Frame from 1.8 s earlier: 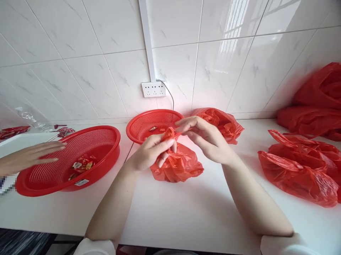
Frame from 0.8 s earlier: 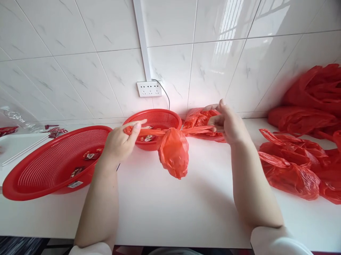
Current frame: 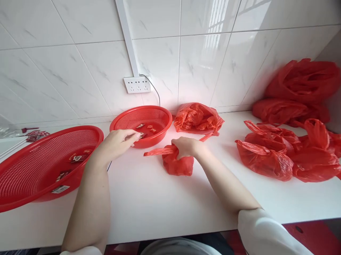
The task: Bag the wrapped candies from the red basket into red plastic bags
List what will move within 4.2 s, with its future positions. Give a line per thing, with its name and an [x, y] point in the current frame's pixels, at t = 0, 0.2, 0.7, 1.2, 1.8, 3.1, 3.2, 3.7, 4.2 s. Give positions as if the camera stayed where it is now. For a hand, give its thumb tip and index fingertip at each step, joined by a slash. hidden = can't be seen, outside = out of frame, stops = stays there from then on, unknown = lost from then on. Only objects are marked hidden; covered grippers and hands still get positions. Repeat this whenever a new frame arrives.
small filled red plastic bag: [178, 161] [188, 154] [250, 145] [244, 136] [239, 127] stops
red plastic bag with handles: hidden hidden hidden hidden hidden [148, 117] [150, 119] [160, 128] [157, 134]
left hand: [142, 135]/[142, 140] [142, 136]/[143, 138] [138, 135]/[139, 135] [142, 137]/[144, 137] [165, 147]/[169, 146] [141, 120]/[151, 140] [151, 127]/[153, 144] [145, 131]/[140, 142] [143, 122]/[139, 136]
right hand: [176, 161]/[173, 149] [188, 148]/[188, 146] [247, 136]/[251, 133] [226, 109]/[224, 108] [198, 114]/[198, 112] [186, 130]/[184, 126] [181, 121]/[180, 122] [184, 131]/[187, 133] [178, 147]/[172, 150]

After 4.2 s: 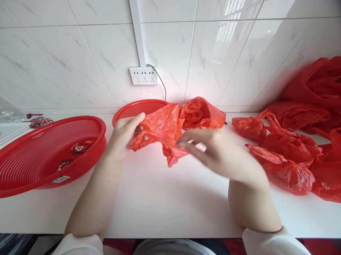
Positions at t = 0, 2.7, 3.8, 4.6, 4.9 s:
red plastic bag with handles: [161, 130] [165, 168] [163, 169] [161, 169] [164, 171]
left hand: [146, 116]/[141, 131] [155, 167]/[151, 173] [152, 178]/[157, 155] [140, 142]/[142, 141] [145, 147]/[147, 144]
right hand: [185, 147]/[178, 149] [185, 163]/[179, 165] [181, 178]/[171, 155] [157, 183]/[149, 167] [162, 135]/[160, 135]

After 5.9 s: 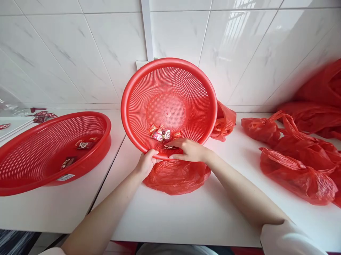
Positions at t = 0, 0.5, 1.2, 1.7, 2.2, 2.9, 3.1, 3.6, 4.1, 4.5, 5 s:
red perforated plastic basket: [169, 109] [157, 107] [171, 107] [165, 107] [165, 105] [177, 106] [171, 106] [162, 105] [165, 105] [176, 106] [167, 106]
dark red wrapped candy: [170, 146] [175, 143] [175, 170] stops
orange-red wrapped candy: hidden hidden [178, 136] [177, 145] [176, 145] [183, 165] stops
orange-red wrapped candy: hidden hidden hidden [174, 133] [174, 133] [180, 137] [179, 139] [178, 146] [179, 151] hidden hidden
maroon and white wrapped candy: hidden [171, 136] [171, 136] [171, 136] [171, 136] [171, 136] [171, 136] [171, 136] [171, 136] [175, 138] [178, 140]
left hand: [159, 151]/[161, 150] [153, 147]/[153, 147] [159, 149]/[160, 149] [156, 148]/[156, 146] [155, 147]/[153, 148] [160, 151]/[159, 153] [158, 150]/[157, 150] [155, 147]/[155, 145] [156, 148]/[158, 145] [159, 151]/[161, 152] [156, 149]/[155, 149]
right hand: [172, 158]/[166, 146] [176, 143]/[172, 145] [175, 148]/[172, 137] [179, 148]/[175, 142] [180, 149]/[177, 145] [180, 141]/[177, 134] [178, 150]/[174, 141] [182, 148]/[178, 144] [180, 147]/[178, 148] [173, 156]/[169, 136] [181, 135]/[178, 134]

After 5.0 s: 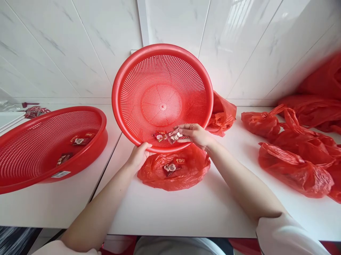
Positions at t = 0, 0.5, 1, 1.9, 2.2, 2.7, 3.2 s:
red perforated plastic basket: [163, 99] [163, 99] [164, 100] [165, 100] [171, 99] [159, 97] [161, 98]
maroon and white wrapped candy: [174, 135] [181, 152] [182, 167] stops
red and pink wrapped candy: [159, 137] [159, 137] [167, 144] [166, 166] stops
red candy with cream wrapper ends: hidden hidden [160, 140] [160, 140] [166, 144] [173, 139] [174, 145]
left hand: [152, 144]/[151, 145] [153, 144]/[156, 140] [153, 145]/[157, 141] [154, 146]/[158, 142] [156, 147]/[159, 143] [151, 143]/[152, 143] [152, 144]/[155, 143]
right hand: [178, 130]/[175, 129] [176, 137]/[175, 145] [172, 156]/[165, 143] [169, 145]/[164, 142] [166, 161]/[159, 141] [172, 141]/[171, 143] [173, 152]/[173, 151]

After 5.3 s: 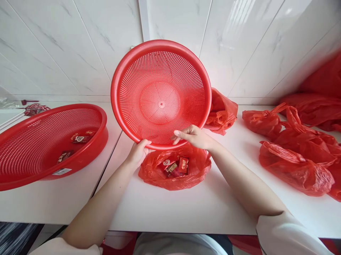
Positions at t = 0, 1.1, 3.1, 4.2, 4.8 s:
red perforated plastic basket: [161, 96] outside [27, 149] stops
red perforated basket with sticker: [50, 144] [37, 148] [142, 108] stops
left hand: [152, 141]/[154, 140] [61, 174]/[27, 175] unknown
right hand: [176, 134]/[176, 144] [253, 94]/[286, 77] [155, 170]/[148, 164] [212, 146]/[217, 134] [220, 148]/[220, 137]

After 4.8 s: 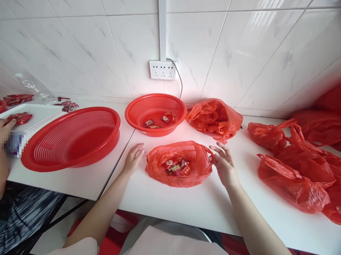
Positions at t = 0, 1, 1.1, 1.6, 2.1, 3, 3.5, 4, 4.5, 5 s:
red plastic bag with handles: [179, 164] [173, 142] [174, 150] [178, 152] [180, 145] [188, 150] [188, 156] [230, 153] [271, 150] [293, 153]
left hand: [143, 152]/[145, 154] [186, 134]/[187, 121] [190, 127]/[191, 134] [179, 118]/[191, 123] [175, 135]/[185, 135] [162, 140]/[158, 147] [158, 138]/[168, 152] [163, 139]/[168, 150] [165, 141]/[168, 149] [164, 142]/[167, 149]
right hand: [216, 154]/[218, 145] [188, 119]/[177, 117] [183, 119]/[168, 118] [202, 129]/[201, 129] [187, 123]/[178, 118] [219, 135]/[220, 144] [186, 153]/[184, 142] unknown

